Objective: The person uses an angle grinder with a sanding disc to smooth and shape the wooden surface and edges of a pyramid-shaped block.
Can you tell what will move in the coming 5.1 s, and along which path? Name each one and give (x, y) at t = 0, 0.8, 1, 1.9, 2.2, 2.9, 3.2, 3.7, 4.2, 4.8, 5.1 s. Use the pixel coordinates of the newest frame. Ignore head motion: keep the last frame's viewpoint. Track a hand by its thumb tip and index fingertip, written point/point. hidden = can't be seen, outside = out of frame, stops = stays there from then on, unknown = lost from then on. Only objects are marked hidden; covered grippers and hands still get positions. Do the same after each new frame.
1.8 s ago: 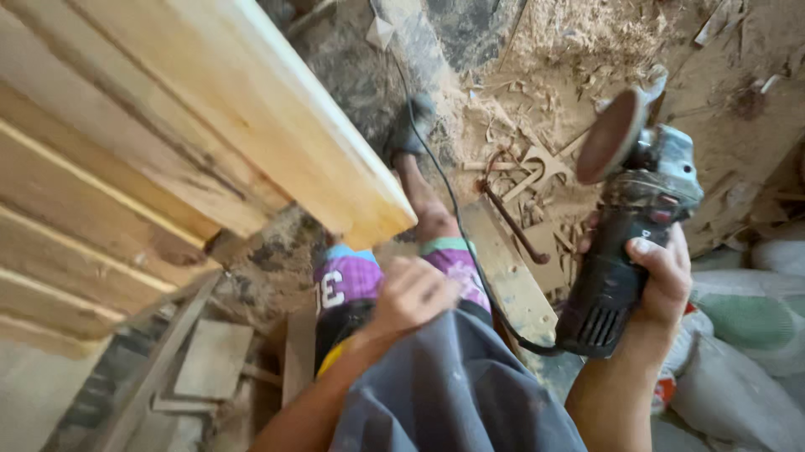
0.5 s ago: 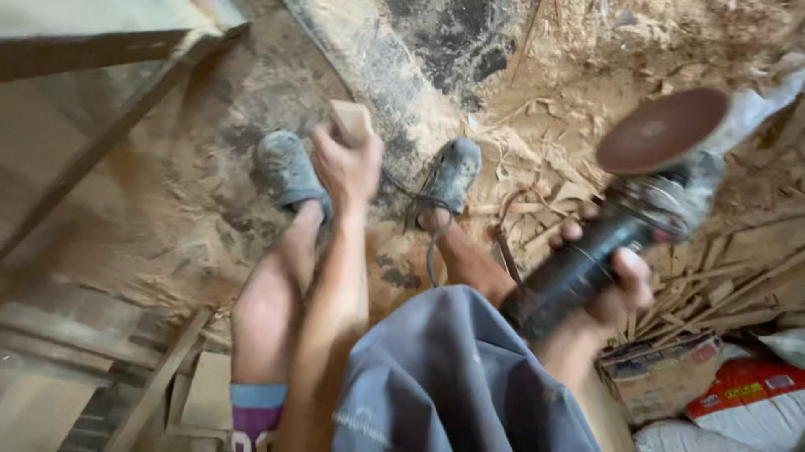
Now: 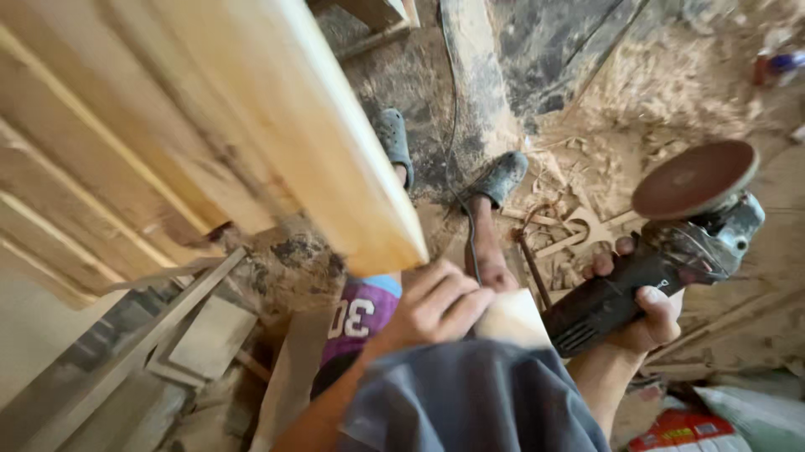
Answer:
angle grinder with sanding disc: (654, 257) (581, 315) (524, 308) (491, 307) (512, 302) (504, 300) (496, 302) (491, 293) (492, 321) (496, 379) (523, 421)
pale wooden pyramid block: (504, 117) (325, 338) (294, 360) (168, 363) (245, 327) (315, 317) (273, 339) (223, 352) (238, 324) (204, 425) (219, 437)
left hand: (493, 289)/(501, 284) (383, 255)/(336, 217) (390, 252)/(348, 218) (386, 254)/(347, 215) (378, 257)/(355, 209) (387, 251)/(364, 206) (385, 251)/(369, 210) (383, 255)/(371, 212) (384, 243)/(364, 199) (288, 321)/(257, 306) (308, 299)/(299, 239)
right hand: (650, 293)/(657, 243) (549, 359)/(634, 274) (492, 335)/(585, 280) (463, 329)/(543, 268) (486, 337)/(567, 255) (499, 335)/(508, 256) (493, 332)/(492, 258) (490, 323)/(489, 250) (493, 347)/(492, 279) (500, 434)/(508, 363) outside/(529, 398)

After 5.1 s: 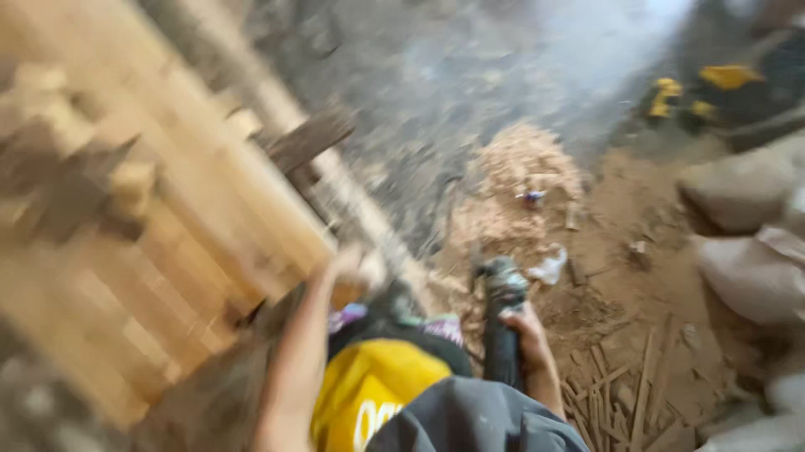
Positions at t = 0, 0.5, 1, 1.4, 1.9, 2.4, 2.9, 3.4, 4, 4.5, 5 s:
angle grinder with sanding disc: (502, 308) (537, 330) (555, 325) (551, 329) (553, 308) (535, 299) (508, 269) (494, 260) (491, 261) (492, 258) (503, 252)
yellowish wooden pyramid block: hidden (264, 108) (279, 114) (374, 150) (445, 229) (443, 237) (454, 240) (451, 240) (449, 238) (449, 237) (458, 233)
left hand: (373, 275)/(375, 240) (358, 131)/(358, 122) (277, 120)/(269, 92) (379, 177)/(372, 142) (445, 251)/(443, 218) (440, 257)/(429, 226) (445, 260)/(440, 232) (444, 260)/(441, 234) (444, 257)/(439, 231) (442, 257)/(438, 232) (452, 253)/(449, 227)
right hand: (507, 320)/(502, 302) (547, 336)/(525, 320) (571, 352)/(547, 312) (576, 357)/(554, 317) (550, 334)/(541, 300) (522, 318)/(540, 289) (493, 291)/(529, 249) (481, 285)/(513, 244) (480, 285)/(509, 242) (479, 281)/(511, 242) (487, 273)/(523, 238)

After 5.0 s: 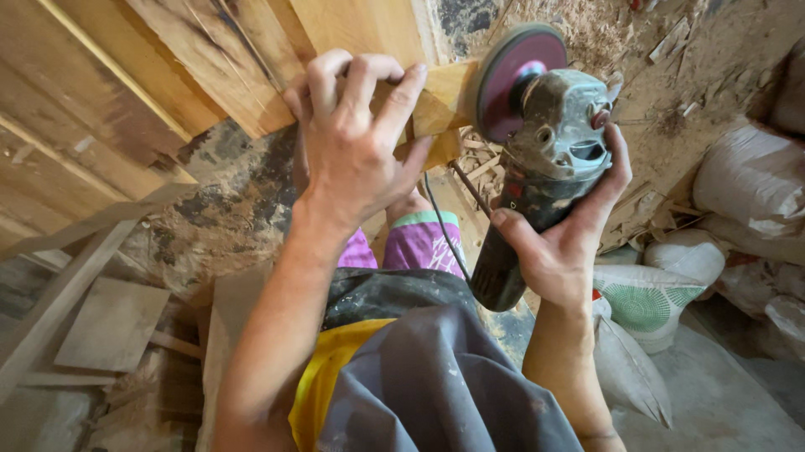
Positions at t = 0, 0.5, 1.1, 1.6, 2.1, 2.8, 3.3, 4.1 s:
angle grinder with sanding disc: (547, 163) (527, 169) (534, 169) (532, 163) (555, 168) (545, 163) (529, 145) (539, 154)
yellowish wooden pyramid block: (443, 98) (431, 103) (434, 102) (434, 98) (404, 92) (425, 76) stops
left hand: (421, 138)/(418, 77) (415, 138)/(416, 83) (422, 136)/(416, 79) (419, 134)/(416, 72) (419, 140)/(360, 108) (421, 117)/(395, 43) (419, 124)/(400, 49) (425, 124)/(399, 55)
right hand: (500, 210)/(609, 132) (485, 217)/(586, 135) (495, 210)/(596, 125) (486, 215)/(595, 121) (513, 204)/(616, 135) (500, 209)/(606, 119) (488, 198)/(590, 101) (491, 194)/(597, 101)

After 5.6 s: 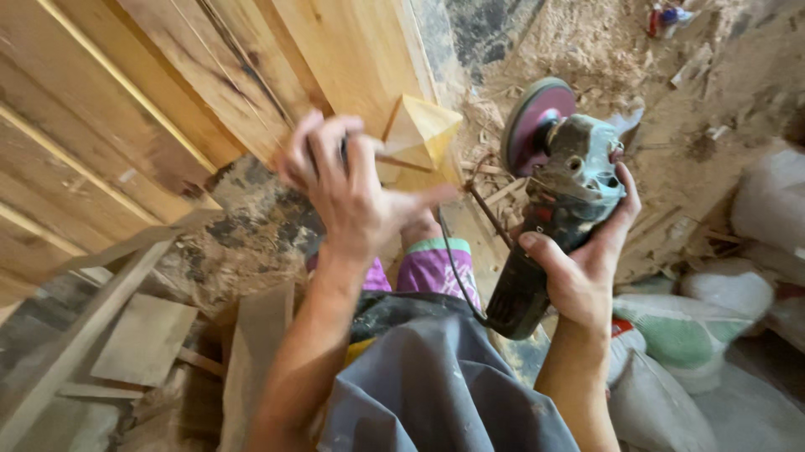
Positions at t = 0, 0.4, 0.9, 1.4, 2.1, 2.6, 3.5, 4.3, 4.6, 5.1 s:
angle grinder with sanding disc: (563, 201) (570, 199) (540, 189) (547, 195) (545, 197) (553, 209) (552, 196) (539, 203) (533, 191) (526, 193)
yellowish wooden pyramid block: (420, 132) (428, 132) (440, 128) (444, 130) (442, 129) (443, 129) (432, 124) (438, 131) (433, 128) (430, 127)
left hand: (456, 179)/(380, 153) (405, 171)/(399, 104) (434, 172)/(411, 121) (443, 173)/(412, 126) (440, 172)/(411, 122) (442, 167)/(407, 123) (430, 167)/(409, 104) (433, 173)/(413, 115) stops
right hand: (527, 240)/(615, 166) (535, 241)/(617, 165) (498, 237)/(594, 151) (506, 235)/(600, 154) (502, 240)/(597, 156) (514, 237)/(607, 163) (511, 240)/(610, 157) (495, 241)/(591, 156) (492, 233)/(586, 148) (485, 240)/(582, 150)

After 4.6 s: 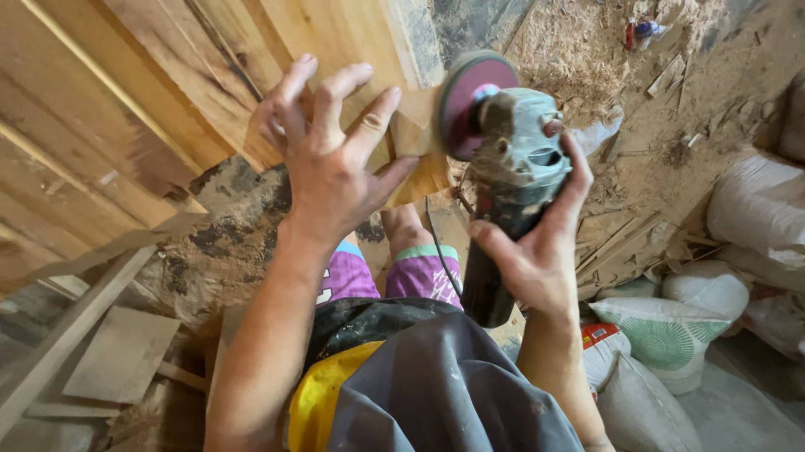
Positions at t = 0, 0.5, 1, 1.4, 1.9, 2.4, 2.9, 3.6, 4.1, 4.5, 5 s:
angle grinder with sanding disc: (516, 182) (508, 184) (539, 197) (558, 215) (575, 293) (551, 268) (512, 216) (507, 200) (511, 192) (512, 231) (550, 233)
yellowish wooden pyramid block: (416, 122) (413, 121) (417, 115) (404, 121) (361, 120) (380, 125) (393, 127) (391, 130) (393, 125) (389, 128) (375, 165)
left hand: (415, 165)/(394, 105) (414, 168)/(394, 105) (419, 163)/(379, 110) (410, 175)/(372, 104) (364, 156)/(343, 93) (383, 170)/(355, 111) (387, 162)/(375, 120) (379, 163)/(376, 124) (384, 160)/(378, 122) (385, 160)/(374, 120) (383, 197)/(342, 164)
right hand: (477, 224)/(565, 138) (470, 231)/(562, 140) (500, 225)/(592, 149) (552, 240)/(548, 189) (584, 347)/(551, 276) (553, 312)/(527, 249) (518, 244)/(491, 207) (515, 228)/(484, 190) (519, 218)/(498, 172) (514, 252)/(491, 213) (557, 253)/(532, 220)

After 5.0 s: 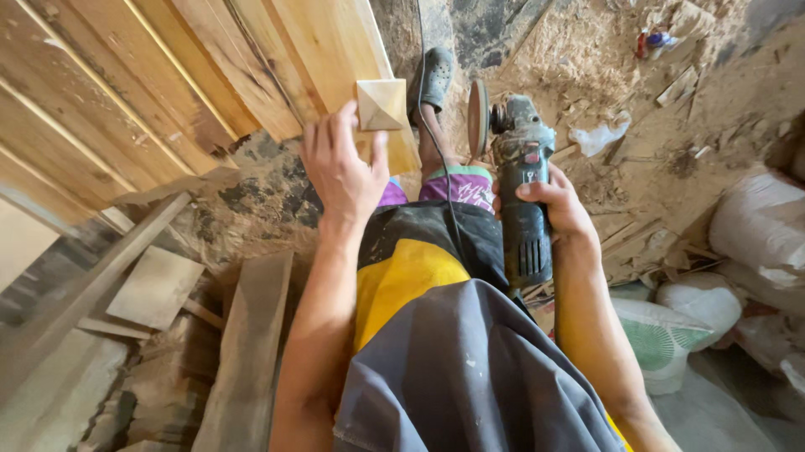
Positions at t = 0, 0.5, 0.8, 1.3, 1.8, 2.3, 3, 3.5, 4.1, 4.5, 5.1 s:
angle grinder with sanding disc: (522, 178) (487, 182) (485, 176) (487, 152) (490, 164) (503, 192) (495, 174) (494, 158) (496, 170) (512, 195) (503, 178)
yellowish wooden pyramid block: (381, 104) (395, 97) (397, 96) (401, 98) (399, 96) (394, 92) (402, 90) (406, 97) (402, 99) (387, 98) (398, 97)
left hand: (386, 135)/(355, 98) (394, 126)/(380, 78) (387, 127)/(384, 82) (378, 120)/(387, 84) (383, 120)/(388, 83) (404, 129)/(367, 97) (399, 121)/(385, 72) (394, 127)/(390, 79) (393, 125)/(387, 83) (408, 126)/(365, 95) (396, 128)/(373, 79)
right hand: (525, 192)/(509, 171) (491, 196)/(470, 173) (488, 191)/(471, 162) (489, 170)/(477, 142) (487, 173)/(480, 150) (501, 196)/(490, 175) (495, 183)/(483, 158) (494, 172)/(478, 153) (494, 181)/(482, 155) (511, 199)/(499, 175) (502, 186)/(488, 159)

